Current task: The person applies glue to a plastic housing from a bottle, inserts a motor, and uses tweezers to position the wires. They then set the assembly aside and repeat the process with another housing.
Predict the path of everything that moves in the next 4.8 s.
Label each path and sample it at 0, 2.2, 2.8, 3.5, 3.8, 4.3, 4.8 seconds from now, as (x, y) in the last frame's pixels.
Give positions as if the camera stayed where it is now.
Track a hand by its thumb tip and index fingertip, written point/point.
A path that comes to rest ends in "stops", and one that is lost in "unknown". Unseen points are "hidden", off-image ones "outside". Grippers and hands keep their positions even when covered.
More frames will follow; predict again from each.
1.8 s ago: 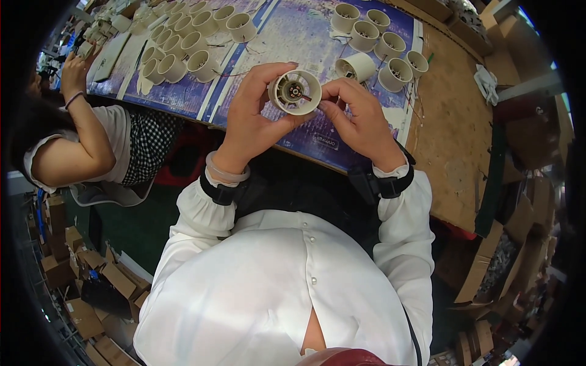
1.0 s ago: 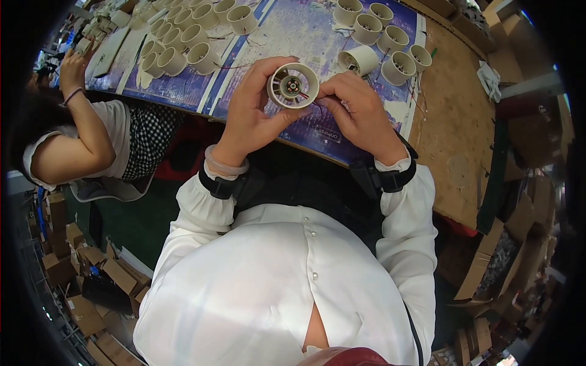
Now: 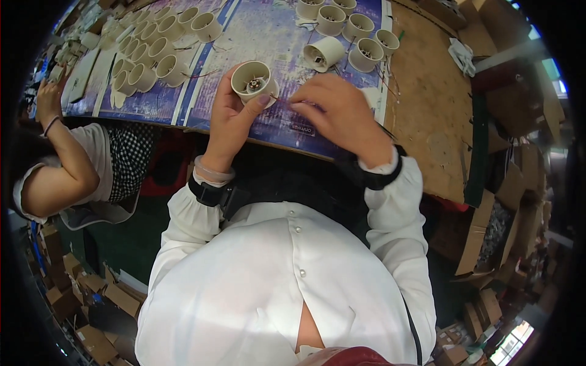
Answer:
white plastic housing with motor and wires: (254, 83) hidden (270, 97) (272, 100) stops
black tweezers: hidden (302, 90) (298, 92) (305, 100) (292, 108) (296, 116) (307, 107)
right hand: (310, 103)/(308, 93) (292, 93)/(299, 87) (286, 98)/(291, 89) (290, 104)/(297, 98) (287, 104)/(288, 99) (292, 112)/(293, 108) (291, 108)/(297, 102)

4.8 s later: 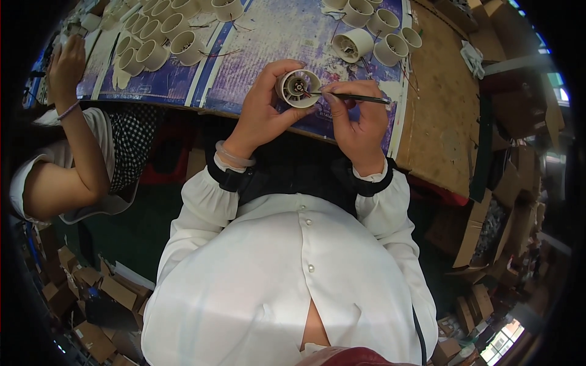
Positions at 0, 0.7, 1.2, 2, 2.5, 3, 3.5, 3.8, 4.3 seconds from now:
white plastic housing with motor and wires: (299, 89) (300, 90) (298, 88) (295, 89) (303, 94) (293, 90) (286, 86) (286, 88) (290, 96)
black tweezers: (352, 97) (342, 97) (359, 111) (339, 119) (339, 115) (342, 117) (333, 125) (329, 136) (386, 105)
left hand: (311, 109)/(300, 68) (309, 109)/(299, 70) (313, 111)/(298, 65) (312, 116)/(292, 67) (319, 128)/(300, 70) (315, 120)/(300, 69) (300, 90)/(292, 65) (310, 104)/(294, 68) (303, 110)/(293, 74)
right hand: (325, 96)/(333, 91) (323, 94)/(328, 91) (349, 115)/(353, 107) (334, 119)/(338, 114) (328, 115)/(334, 104) (326, 118)/(331, 116) (322, 125)/(329, 121) (326, 130)/(329, 127) (371, 109)/(368, 103)

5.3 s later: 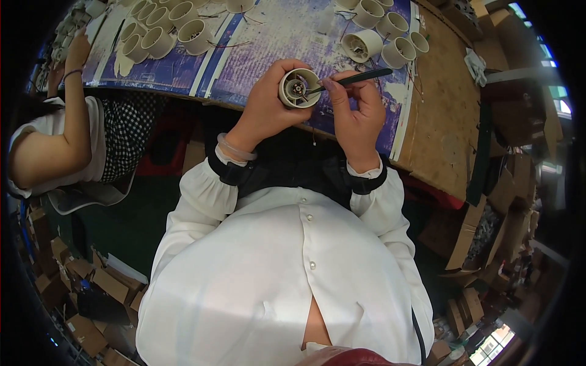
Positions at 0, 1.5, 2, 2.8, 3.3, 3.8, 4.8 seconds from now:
black tweezers: (353, 80) (348, 88) (352, 91) (353, 87) (350, 88) (351, 93) (348, 94)
right hand: (327, 84)/(335, 77) (323, 88)/(330, 84) (325, 91)/(332, 87) (327, 88)/(332, 84) (327, 87)/(335, 85) (326, 90)/(331, 89) (325, 91)/(331, 89)

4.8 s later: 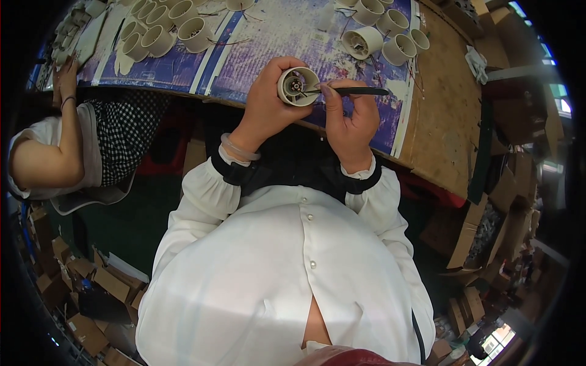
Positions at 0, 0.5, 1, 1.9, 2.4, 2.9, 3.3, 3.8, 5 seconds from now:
white plastic housing with motor and wires: (299, 87) (298, 86) (294, 87) (286, 87) (284, 93) (283, 91) (282, 91) (280, 88) (284, 84)
black tweezers: (348, 91) (344, 87) (350, 92) (407, 99) (417, 100) (419, 95) (419, 119) (426, 106) (444, 93)
right hand: (325, 88)/(331, 86) (323, 86)/(329, 84) (325, 90)/(331, 87) (403, 102)/(393, 99) (407, 104)/(401, 97) (415, 96)/(409, 90) (411, 123)/(405, 121) (414, 108)/(411, 103) (438, 94)/(430, 89)

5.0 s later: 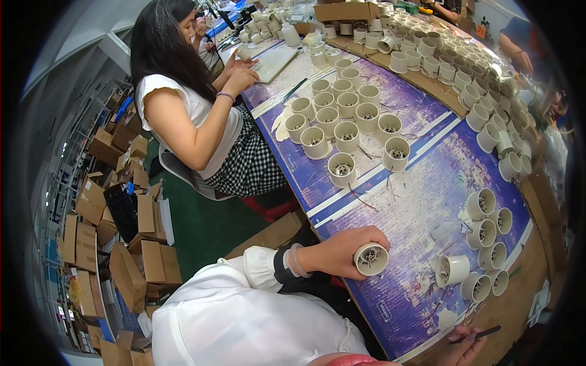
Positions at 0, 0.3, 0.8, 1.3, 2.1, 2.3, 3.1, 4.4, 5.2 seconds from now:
black tweezers: (478, 335) (479, 335) (482, 329) (488, 320) (488, 323) (488, 324) (490, 329) (492, 364) outside
left hand: (369, 275)/(387, 249) (371, 276)/(388, 249) (373, 273)/(390, 247) (379, 270)/(390, 241) (378, 272)/(392, 245) (377, 271)/(392, 244) (373, 277)/(390, 249) (378, 271)/(389, 241) (376, 267)/(387, 236)
right hand: (471, 334)/(472, 324) (473, 334)/(475, 323) (476, 329)/(478, 319) (483, 321)/(483, 312) (484, 324)/(485, 314) (484, 324)/(485, 314) (487, 328)/(488, 317) (492, 364)/(499, 349) outside

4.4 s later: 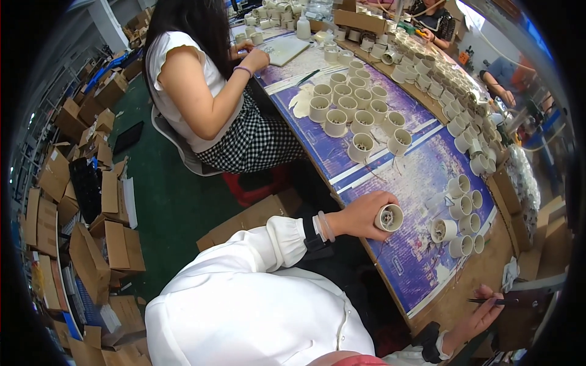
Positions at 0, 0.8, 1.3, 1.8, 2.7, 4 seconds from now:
white plastic housing with motor and wires: (389, 218) (387, 213) (391, 214) (390, 214) (393, 211) (406, 223)
white plastic housing with motor and wires: (444, 230) (444, 230) (444, 230) (444, 230) (434, 234) (419, 255)
black tweezers: (493, 301) (460, 307) outside (471, 258) (439, 229) (410, 275)
left hand: (387, 234)/(397, 208) (387, 230)/(398, 202) (393, 231)/(400, 205) (388, 226)/(396, 202) (396, 224)/(393, 199) (409, 252)/(421, 221)
right hand: (493, 300)/(493, 289) (440, 306)/(437, 300) outside/(398, 362) (454, 268)/(453, 261) (433, 242)/(446, 236) (413, 269)/(441, 255)

